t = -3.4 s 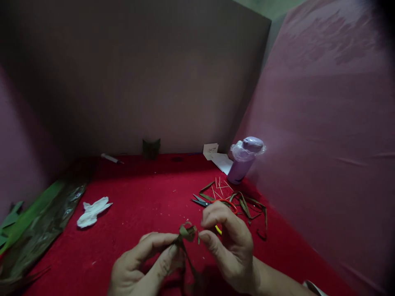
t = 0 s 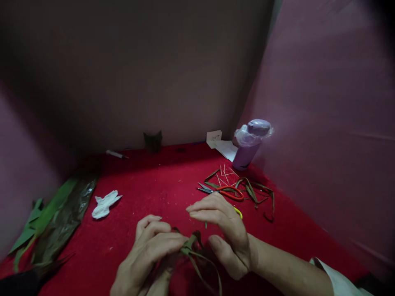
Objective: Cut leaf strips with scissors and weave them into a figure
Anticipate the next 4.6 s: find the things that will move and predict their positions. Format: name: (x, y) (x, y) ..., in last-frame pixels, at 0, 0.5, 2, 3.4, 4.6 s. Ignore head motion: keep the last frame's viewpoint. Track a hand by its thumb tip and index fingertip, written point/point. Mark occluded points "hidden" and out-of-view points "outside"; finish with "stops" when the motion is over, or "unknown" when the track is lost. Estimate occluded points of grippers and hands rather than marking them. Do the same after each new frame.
woven brown leaf-strip figure: (190, 245) (187, 223) (184, 240) (179, 234) (185, 229)
left hand: (175, 251)/(184, 247) (187, 227)/(184, 224) (184, 223)/(182, 232) (184, 222)/(178, 223) (184, 221)/(185, 221)
right hand: (209, 241)/(191, 221) (195, 226)/(191, 230) (192, 240)/(193, 243) (188, 226)/(193, 230) (196, 230)/(201, 235)

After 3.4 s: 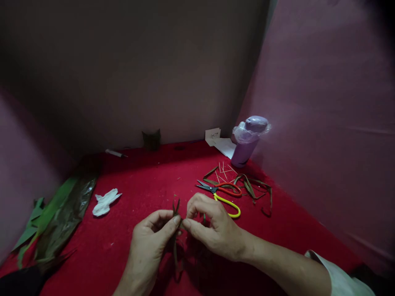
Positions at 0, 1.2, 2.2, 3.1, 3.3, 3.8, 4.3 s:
woven brown leaf-strip figure: (178, 229) (183, 224) (181, 226) (186, 228) (185, 229) (178, 224) (178, 225)
right hand: (186, 222)/(191, 225) (194, 225)/(199, 229) (187, 221)/(186, 226) (193, 225)/(193, 229) (194, 226)/(193, 229) (180, 223)/(190, 227) (183, 224)/(189, 226)

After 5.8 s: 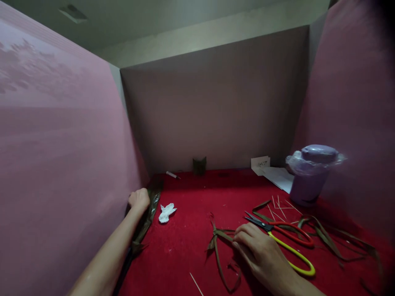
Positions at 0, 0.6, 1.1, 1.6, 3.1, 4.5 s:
broad green leaf: (150, 197) (165, 184) (253, 241) (241, 244) (243, 253) (252, 283)
left hand: (150, 194)/(146, 191) (164, 178)/(163, 176) (247, 237)/(241, 234) (232, 233)/(231, 238) (238, 241)/(238, 247) (243, 250)/(239, 255)
right hand: (238, 241)/(237, 250) (240, 238)/(237, 244) (245, 220)/(250, 228) (238, 241)/(245, 246) (238, 238)/(243, 241) (247, 245)/(241, 244)

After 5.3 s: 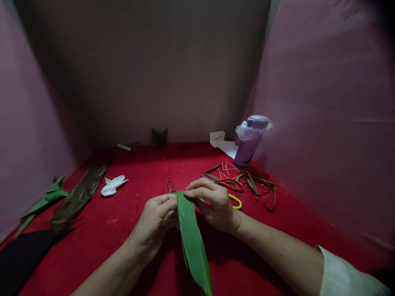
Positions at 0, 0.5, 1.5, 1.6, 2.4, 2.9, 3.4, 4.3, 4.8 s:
broad green leaf: (191, 234) (192, 235) (192, 233) (191, 235) (194, 212) (193, 211) (178, 185) (184, 207) (181, 204)
left hand: (186, 200)/(187, 207) (186, 198)/(188, 204) (185, 195)/(185, 203) (185, 195)/(183, 203) (177, 189)/(176, 186) (177, 188)/(177, 193) (152, 178)/(152, 178) (187, 195)/(189, 190) (185, 193)/(187, 197)
right hand: (195, 197)/(184, 197) (195, 197)/(184, 199) (195, 199)/(184, 202) (194, 201)/(183, 201) (182, 206)/(185, 199) (187, 216)/(186, 206) (189, 187)/(186, 188) (188, 197)/(188, 193) (189, 187)/(195, 188)

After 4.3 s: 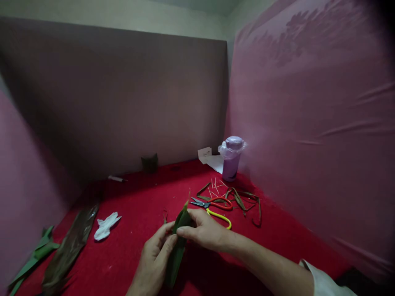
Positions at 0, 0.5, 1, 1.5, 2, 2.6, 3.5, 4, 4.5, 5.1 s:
broad green leaf: (177, 245) (174, 243) (174, 249) (176, 253) (177, 253) (173, 257) (158, 231) (165, 255) (158, 248) (202, 220)
scissors with red and yellow handles: (213, 208) (213, 208) (213, 208) (213, 208) (213, 208) (213, 208) (213, 208) (212, 210) (218, 203) (238, 218)
left hand: (178, 233)/(181, 225) (176, 231)/(180, 232) (179, 232)/(183, 238) (179, 233)/(182, 232) (181, 237)/(184, 238) (177, 231)/(181, 239) (154, 219)/(155, 220) (165, 229)/(167, 231) (162, 223)/(164, 227) (211, 201)/(208, 208)
right hand: (180, 233)/(180, 229) (180, 224)/(186, 223) (179, 227)/(186, 228) (181, 228)/(179, 231) (178, 224)/(184, 221) (179, 220)/(183, 226) (172, 257)/(175, 260) (222, 218)/(216, 210) (212, 217)/(208, 203) (236, 241)/(227, 216)

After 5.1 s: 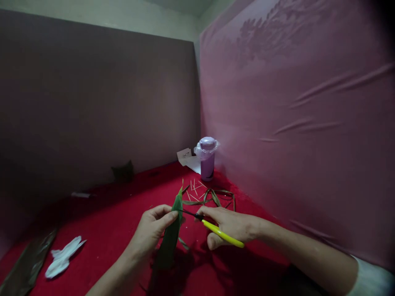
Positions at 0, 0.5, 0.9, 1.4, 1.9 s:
broad green leaf: (170, 234) (200, 215) (211, 211) (210, 210) (173, 232)
scissors with red and yellow handles: (209, 224) (237, 211) (247, 210) (252, 204) (198, 229)
left hand: (180, 211)/(178, 218) (212, 199)/(211, 203) (224, 195)/(221, 202) (217, 191)/(215, 197) (166, 209)/(165, 213)
right hand: (204, 251)/(199, 223) (228, 228)/(229, 218) (236, 222)/(245, 221) (236, 207)/(240, 207) (178, 247)/(186, 222)

